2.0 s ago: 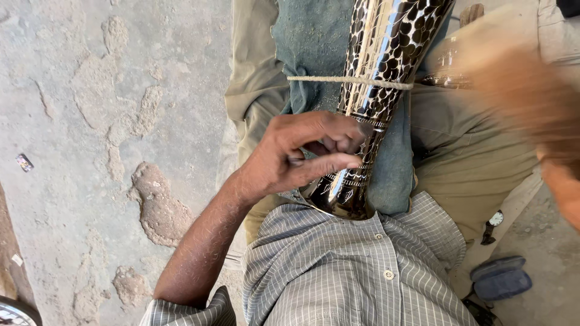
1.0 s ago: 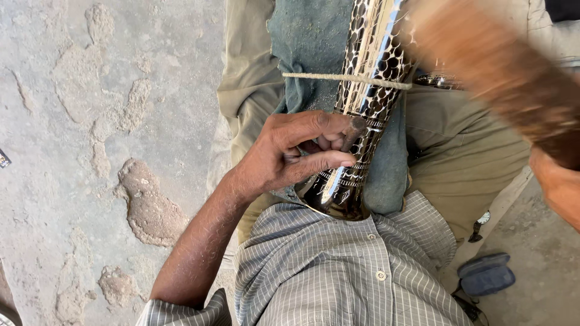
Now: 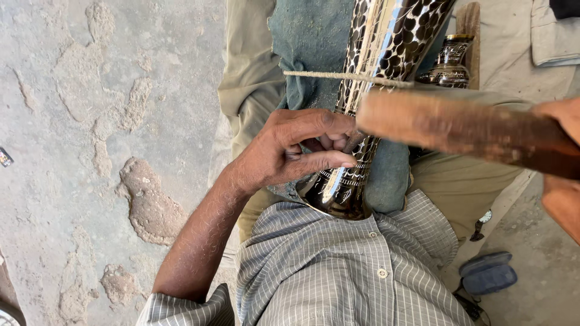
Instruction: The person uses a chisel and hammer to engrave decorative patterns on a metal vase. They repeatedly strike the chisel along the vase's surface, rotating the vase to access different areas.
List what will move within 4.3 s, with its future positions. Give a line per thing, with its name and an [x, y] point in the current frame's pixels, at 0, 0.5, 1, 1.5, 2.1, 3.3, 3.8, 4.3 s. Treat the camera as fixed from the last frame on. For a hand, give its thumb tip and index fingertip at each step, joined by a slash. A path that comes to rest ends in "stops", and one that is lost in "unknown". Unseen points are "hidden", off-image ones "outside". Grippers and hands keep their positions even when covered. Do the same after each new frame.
small steel chisel: [354, 141] [357, 141] [334, 117] [382, 143] [368, 142] [373, 154] [375, 158] [379, 144]
flat wooden mallet stick: [471, 129] [488, 112] [569, 101] [504, 170] [471, 177] [494, 138] [521, 181] [555, 178]
left hand: [346, 166]/[358, 129] [348, 169]/[361, 133] [342, 146]/[343, 109] [374, 166]/[380, 140] [361, 161]/[370, 131] [363, 176]/[377, 146] [360, 177]/[384, 151] [361, 169]/[385, 135]
right hand: [506, 163]/[518, 127] [541, 157]/[536, 157] [508, 150]/[530, 136] [459, 155]/[484, 147] [437, 174]/[446, 174] [466, 175]/[476, 162] [490, 183]/[506, 176] [511, 165]/[526, 150]

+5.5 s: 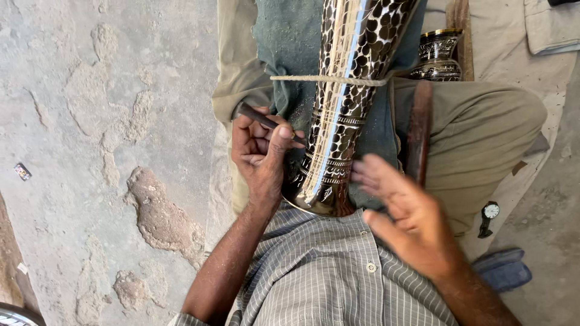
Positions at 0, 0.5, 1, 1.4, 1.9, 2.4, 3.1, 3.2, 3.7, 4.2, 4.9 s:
small steel chisel: [269, 124] [299, 139] [352, 152] [357, 152] [350, 147] [357, 148] [362, 152] [362, 151] [363, 154] [361, 155] [351, 147]
flat wooden mallet stick: [418, 136] [418, 136] [433, 154] [491, 140] [451, 142] [433, 159] [430, 166] [480, 149] [447, 163] [430, 167] [475, 132]
left hand: [282, 127]/[268, 110] [324, 161]/[309, 142] [347, 175]/[351, 144] [343, 172]/[351, 139] [341, 170]/[349, 133] [345, 172]/[353, 134] [351, 173]/[359, 138] [351, 173]/[362, 138] [348, 175]/[362, 140] [351, 173]/[365, 141] [343, 173]/[352, 136]
right hand: [372, 213]/[379, 157] [388, 191]/[392, 150] [413, 165]/[413, 142] [432, 193]/[435, 178] [432, 210]/[434, 207] [439, 194]/[436, 181] [441, 197]/[449, 179] [440, 197]/[447, 177] [442, 195]/[448, 189] [436, 201]/[444, 196] [448, 186]/[452, 187]

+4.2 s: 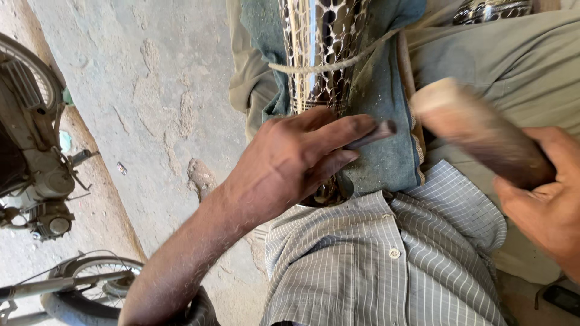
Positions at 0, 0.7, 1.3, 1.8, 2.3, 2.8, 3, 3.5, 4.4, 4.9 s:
small steel chisel: [370, 137] [358, 128] [367, 132] [374, 137] [381, 140] [359, 128] [362, 130] [368, 133] [380, 137] [350, 124]
flat wooden mallet stick: [487, 136] [556, 83] [511, 117] outside [573, 108] outside [511, 102] outside outside outside
left hand: [360, 156]/[374, 120] [351, 158]/[357, 116] [357, 161]/[365, 118] [359, 166]/[375, 121] [360, 168]/[376, 125] [353, 160]/[359, 117] [355, 161]/[360, 118] [359, 165]/[370, 116] [363, 170]/[382, 122] [348, 155]/[350, 115]
right hand: [507, 175]/[519, 169] [524, 155]/[532, 156] [526, 155]/[533, 156] [540, 167]/[542, 170] [558, 166]/[556, 173] [554, 139]/[559, 129] [556, 142]/[564, 120] [575, 152]/[578, 153] outside outside

